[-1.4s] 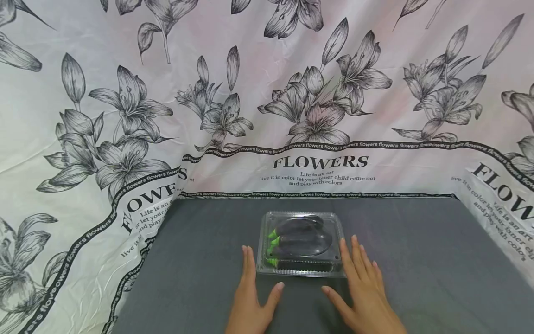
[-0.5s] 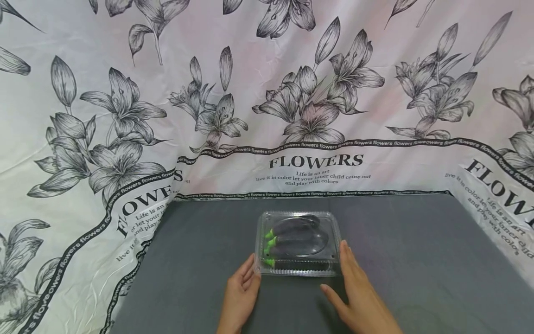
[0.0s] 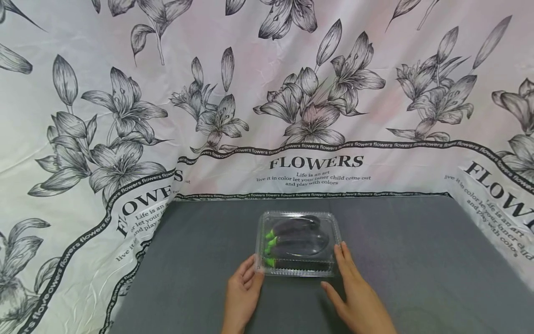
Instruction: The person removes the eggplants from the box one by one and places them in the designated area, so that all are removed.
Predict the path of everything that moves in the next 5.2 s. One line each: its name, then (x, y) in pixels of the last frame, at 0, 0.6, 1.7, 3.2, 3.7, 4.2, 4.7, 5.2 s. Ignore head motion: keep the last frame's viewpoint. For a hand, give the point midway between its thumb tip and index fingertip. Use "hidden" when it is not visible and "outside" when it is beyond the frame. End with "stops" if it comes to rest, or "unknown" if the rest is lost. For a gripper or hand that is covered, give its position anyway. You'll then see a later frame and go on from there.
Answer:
right hand: (332, 262) (331, 259) (329, 260) (342, 252) (343, 241) (345, 232) (346, 220) (348, 206)

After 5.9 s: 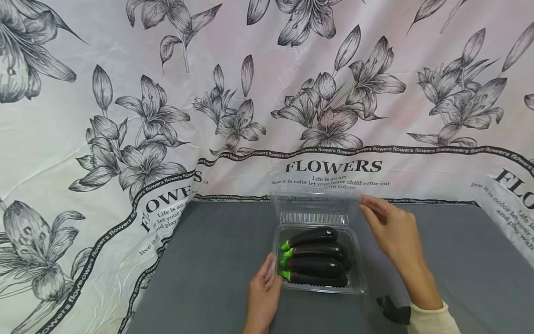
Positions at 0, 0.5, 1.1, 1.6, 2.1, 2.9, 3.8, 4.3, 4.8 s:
right hand: (365, 202) (360, 201) (360, 200) (358, 202) (356, 204) (354, 209) (354, 216) (354, 219) (356, 212)

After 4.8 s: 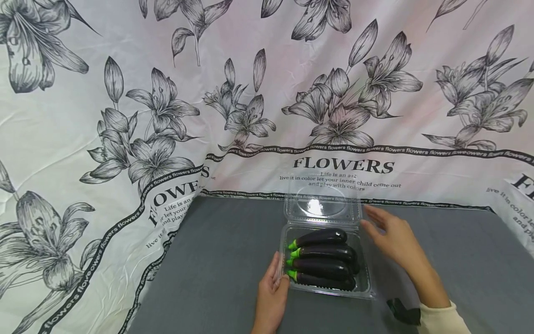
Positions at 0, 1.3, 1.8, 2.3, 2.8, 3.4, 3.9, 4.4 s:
dark purple eggplant with green stem: (321, 267) (321, 267) (321, 267) (321, 266) (321, 265) (323, 258) (342, 250) (366, 238)
right hand: (366, 212) (333, 266) (332, 269) (333, 270) (335, 270) (341, 266) (361, 259) (379, 250)

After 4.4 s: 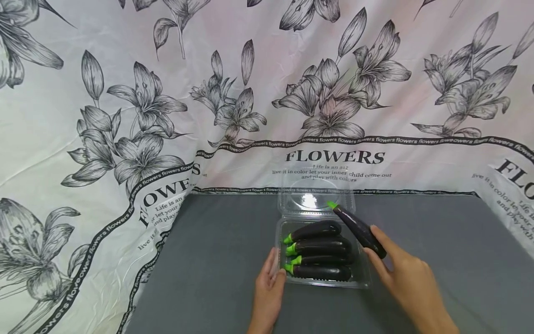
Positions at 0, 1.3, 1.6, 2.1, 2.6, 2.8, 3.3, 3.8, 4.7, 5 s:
dark purple eggplant with green stem: (359, 229) (383, 225) (385, 228) (384, 231) (383, 233) stops
right hand: (372, 240) (392, 234) (392, 235) (391, 235) (389, 236) (388, 236) (386, 239) (387, 238) (383, 231) (373, 233)

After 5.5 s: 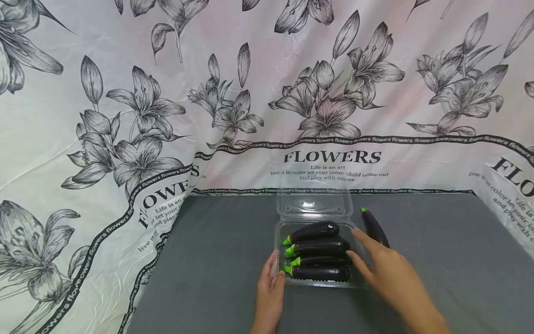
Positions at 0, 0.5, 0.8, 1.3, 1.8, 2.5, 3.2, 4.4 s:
dark purple eggplant with green stem: (320, 246) (320, 246) (320, 246) (320, 246) (318, 245) (319, 245) (318, 242) (333, 233)
right hand: (353, 241) (338, 247) (335, 247) (336, 246) (337, 245) (338, 245) (342, 242) (352, 238)

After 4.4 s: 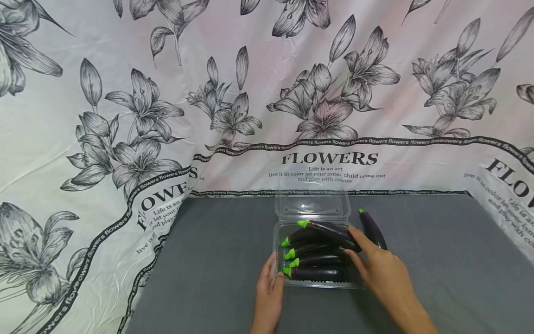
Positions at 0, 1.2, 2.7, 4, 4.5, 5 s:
dark purple eggplant with green stem: (331, 234) (354, 230) (375, 223) (395, 225) (398, 229) (401, 233)
right hand: (350, 239) (367, 236) (389, 235) (404, 237) (406, 240) (407, 244)

